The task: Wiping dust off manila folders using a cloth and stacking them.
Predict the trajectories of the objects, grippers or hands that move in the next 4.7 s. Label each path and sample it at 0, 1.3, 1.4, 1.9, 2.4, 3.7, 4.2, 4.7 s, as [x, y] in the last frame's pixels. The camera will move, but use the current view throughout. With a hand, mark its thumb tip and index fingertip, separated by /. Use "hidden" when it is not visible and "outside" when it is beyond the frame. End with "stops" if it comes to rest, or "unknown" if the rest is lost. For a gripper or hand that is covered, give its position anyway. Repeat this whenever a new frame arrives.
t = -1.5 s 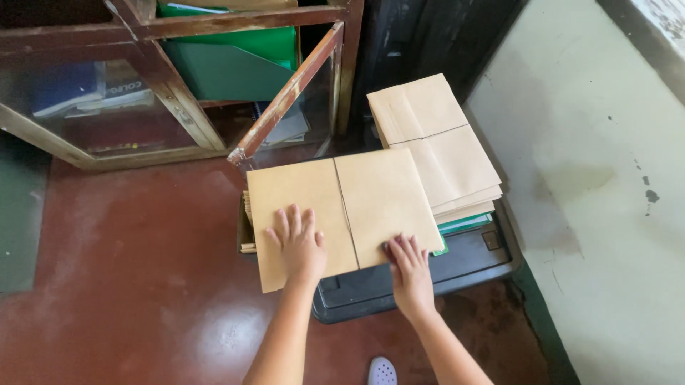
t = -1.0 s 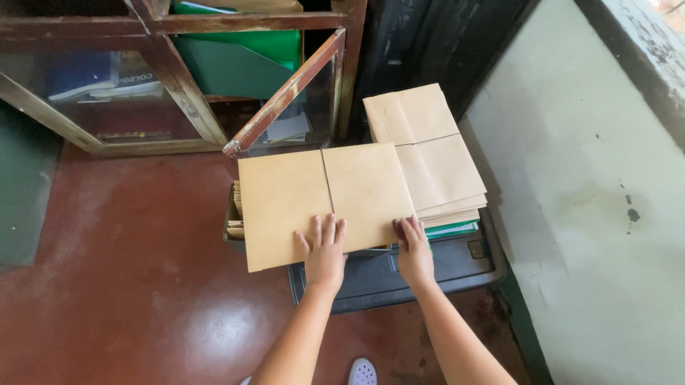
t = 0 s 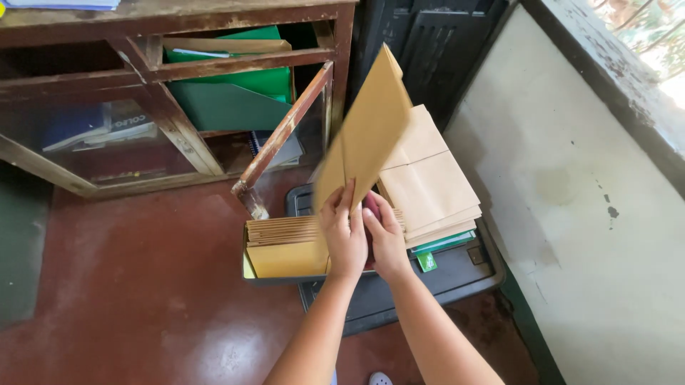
dark red and black cloth: [370, 206] [355, 255] [354, 252] [360, 235] [370, 236] [453, 169] [440, 165] [441, 167]
manila folder with elastic cord: [362, 144] [339, 215] [339, 215] [342, 221] [335, 225] [426, 181] [415, 175] [415, 175]
left hand: [361, 202]/[354, 180] [318, 244]/[310, 219] [317, 242]/[309, 219] [317, 249]/[316, 224] [347, 255]/[352, 261] [420, 195]/[393, 177] [415, 185]/[386, 173] [413, 190]/[385, 176]
right hand: [365, 210]/[370, 190] [363, 264]/[351, 245] [361, 259]/[351, 241] [358, 227]/[367, 230] [369, 228]/[378, 231] [455, 166]/[462, 161] [442, 164]/[448, 158] [444, 168]/[447, 162]

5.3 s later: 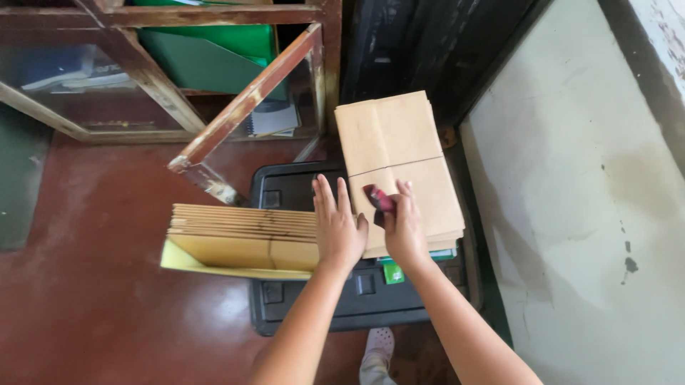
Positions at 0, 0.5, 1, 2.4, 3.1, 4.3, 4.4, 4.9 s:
dark red and black cloth: [379, 202] [277, 249] [261, 258] [236, 249] [308, 248] [261, 191] [249, 201] [349, 213]
manila folder with elastic cord: [262, 251] [262, 251] [256, 261] [209, 237] [256, 241] [255, 244] [256, 244] [278, 242]
left hand: [361, 220]/[340, 181] [269, 265]/[261, 225] [248, 272]/[249, 244] [202, 238]/[202, 236] [249, 305]/[254, 281] [236, 249]/[229, 221] [236, 252]/[228, 222] [224, 236]/[190, 210]
right hand: [386, 214]/[390, 201] [290, 263]/[286, 243] [274, 271]/[269, 251] [243, 251]/[225, 233] [301, 256]/[326, 220] [254, 219]/[249, 193] [238, 226]/[241, 204] [333, 226]/[347, 209]

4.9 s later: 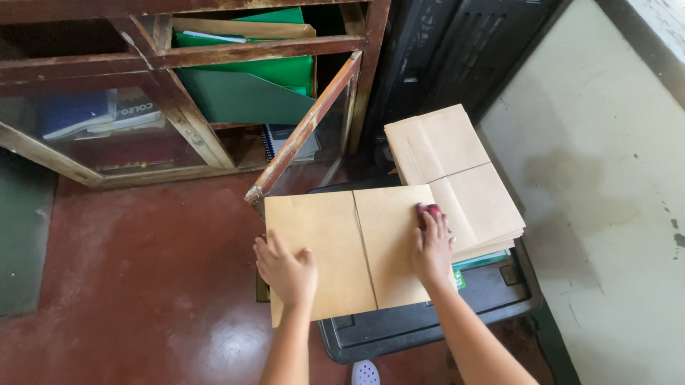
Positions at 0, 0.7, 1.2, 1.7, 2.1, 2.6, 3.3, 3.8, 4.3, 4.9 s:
dark red and black cloth: [428, 215] [299, 215] [300, 272] [312, 282] [347, 274] [328, 246] [422, 210] [390, 239] [363, 273] [383, 258]
manila folder with elastic cord: [360, 251] [358, 252] [351, 257] [358, 254] [356, 253] [358, 254] [358, 249] [356, 246] [365, 248] [387, 281]
left hand: [305, 252]/[271, 229] [283, 255]/[272, 233] [280, 263]/[286, 237] [302, 265]/[297, 240] [294, 263]/[295, 240] [293, 264]/[274, 240] [307, 264]/[282, 239] [308, 262]/[285, 239] [332, 325]/[334, 279] [314, 277]/[305, 257]
right hand: [414, 229]/[423, 212] [304, 246]/[292, 214] [298, 311]/[296, 278] [309, 318]/[305, 287] [339, 302]/[339, 272] [323, 278]/[319, 246] [416, 230]/[418, 207] [377, 265]/[383, 239] [365, 310]/[357, 279] [394, 279]/[387, 262]

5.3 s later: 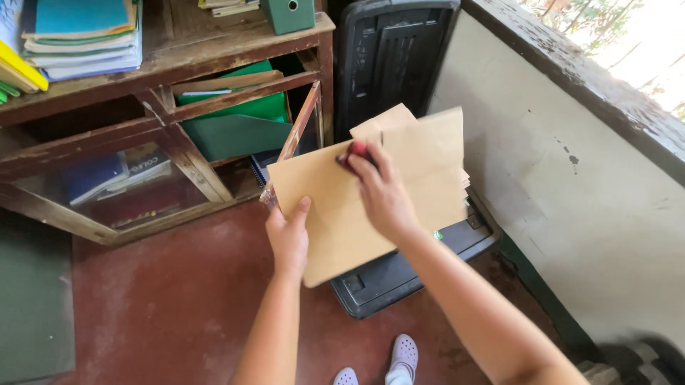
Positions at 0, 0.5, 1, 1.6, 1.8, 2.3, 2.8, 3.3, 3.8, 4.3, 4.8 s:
dark red and black cloth: [354, 154] [396, 168] [400, 144] [384, 127] [367, 128] [311, 165] [301, 178] [336, 147] [340, 176] [339, 185] [359, 157]
manila folder with elastic cord: [369, 192] [383, 212] [398, 192] [408, 164] [391, 168] [370, 175] [383, 162] [382, 171] [371, 143] [371, 138] [348, 129]
left hand: [309, 201]/[301, 200] [308, 210]/[298, 210] [327, 186]/[316, 196] [332, 159]/[328, 170] [315, 157]/[309, 163] [291, 164]/[286, 166] [273, 171]/[294, 170] [276, 160]/[285, 175] [273, 152]/[279, 173] [274, 160]/[282, 181] [263, 171]/[272, 193]
right hand: [358, 182]/[350, 156] [386, 193]/[392, 162] [398, 169]/[395, 141] [384, 155]/[377, 127] [373, 158]/[361, 131] [325, 195]/[305, 174] [314, 211]/[296, 186] [343, 180]/[326, 152] [350, 201]/[332, 182] [358, 205]/[333, 191] [369, 183]/[365, 155]

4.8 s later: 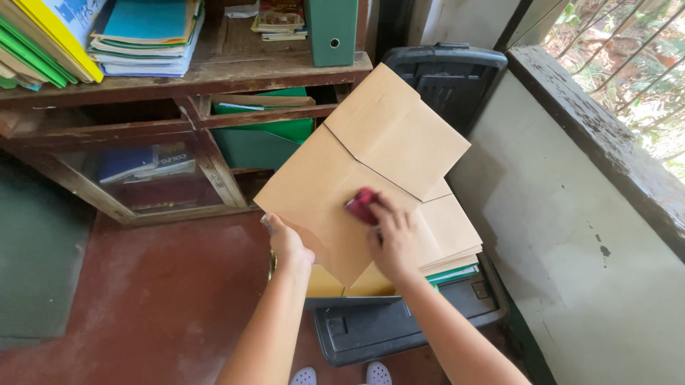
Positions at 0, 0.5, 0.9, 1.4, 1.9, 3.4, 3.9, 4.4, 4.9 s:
dark red and black cloth: [364, 204] [370, 198] [378, 198] [407, 195] [394, 209] [403, 151] [389, 175] [368, 154] [325, 181]
manila folder with elastic cord: [361, 173] [365, 160] [354, 165] [362, 145] [352, 173] [374, 232] [379, 223] [385, 222] [370, 217]
left hand: [266, 201]/[275, 220] [268, 209]/[287, 213] [262, 210]/[282, 216] [263, 218]/[281, 209] [260, 232]/[231, 227] [338, 234]/[326, 219] [341, 229]/[331, 218] [334, 208]/[337, 200] [321, 205]/[325, 200]
right hand: [369, 232]/[370, 204] [376, 222]/[369, 188] [374, 221]/[374, 192] [390, 208]/[415, 188] [392, 218]/[400, 203] [396, 170]/[408, 141] [393, 195]/[399, 166] [356, 156]/[376, 130] [327, 206]/[315, 187]

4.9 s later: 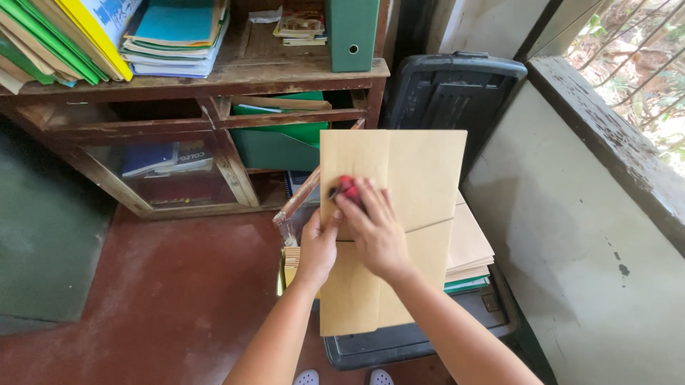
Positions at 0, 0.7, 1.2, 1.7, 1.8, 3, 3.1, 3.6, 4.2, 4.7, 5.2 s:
dark red and black cloth: [347, 191] [408, 194] [387, 216] [424, 221] [429, 218] [426, 202] [438, 194] [455, 189] [460, 217] [449, 239] [472, 228]
manila folder with elastic cord: [389, 230] [367, 226] [358, 215] [355, 228] [356, 224] [375, 202] [388, 206] [426, 215] [405, 220] [404, 240] [429, 234]
left hand: [340, 215]/[344, 210] [327, 210]/[324, 211] [313, 203]/[308, 198] [309, 205]/[304, 206] [326, 216]/[306, 212] [354, 231]/[340, 220] [364, 235]/[350, 224] [397, 244]/[385, 233] [383, 248]/[369, 239] [373, 259]/[344, 233] [399, 256]/[373, 233]
right hand: [347, 216]/[336, 197] [392, 218]/[399, 194] [384, 243]/[383, 218] [409, 236]/[420, 210] [413, 232]/[427, 207] [418, 222]/[420, 203] [426, 218]/[429, 197] [447, 216]/[445, 193] [450, 230]/[471, 216] [443, 255]/[461, 241] [469, 244]/[478, 222]

